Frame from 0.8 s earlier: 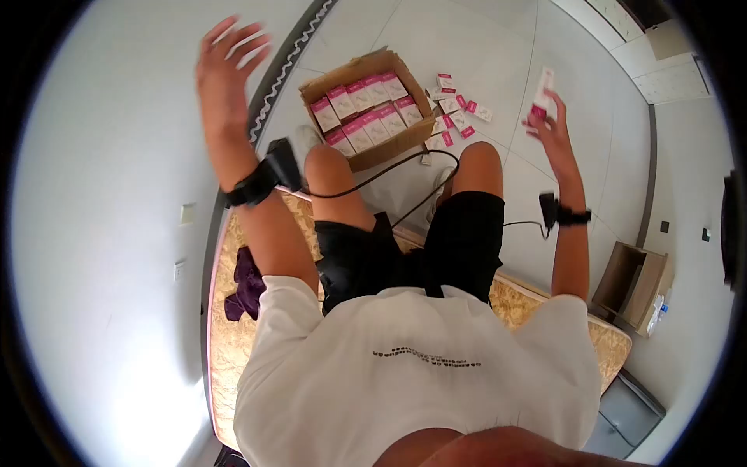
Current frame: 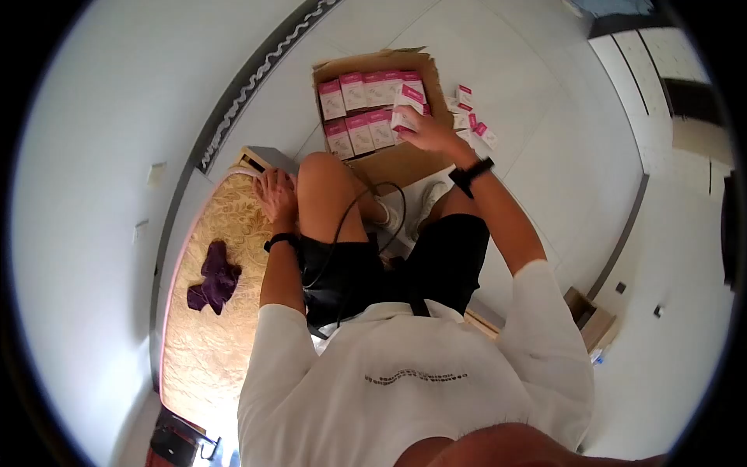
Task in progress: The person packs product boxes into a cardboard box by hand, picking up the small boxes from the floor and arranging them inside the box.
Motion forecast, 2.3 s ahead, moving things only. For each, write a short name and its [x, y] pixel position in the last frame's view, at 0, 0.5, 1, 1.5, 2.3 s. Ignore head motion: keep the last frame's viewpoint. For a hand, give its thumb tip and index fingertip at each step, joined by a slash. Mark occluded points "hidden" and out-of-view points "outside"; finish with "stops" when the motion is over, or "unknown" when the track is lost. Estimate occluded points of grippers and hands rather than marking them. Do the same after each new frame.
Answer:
small pink and white product box: [407, 107] [370, 83] [369, 80] [369, 80] hidden
left hand: [290, 174]/[284, 173] [285, 173]/[279, 171] [285, 172]/[281, 171] [310, 143]/[313, 141] [351, 148]/[347, 142]
right hand: [399, 134]/[397, 107] [375, 109]/[369, 91] [426, 81]/[431, 83] [413, 56]/[420, 58] [370, 89]/[367, 80]

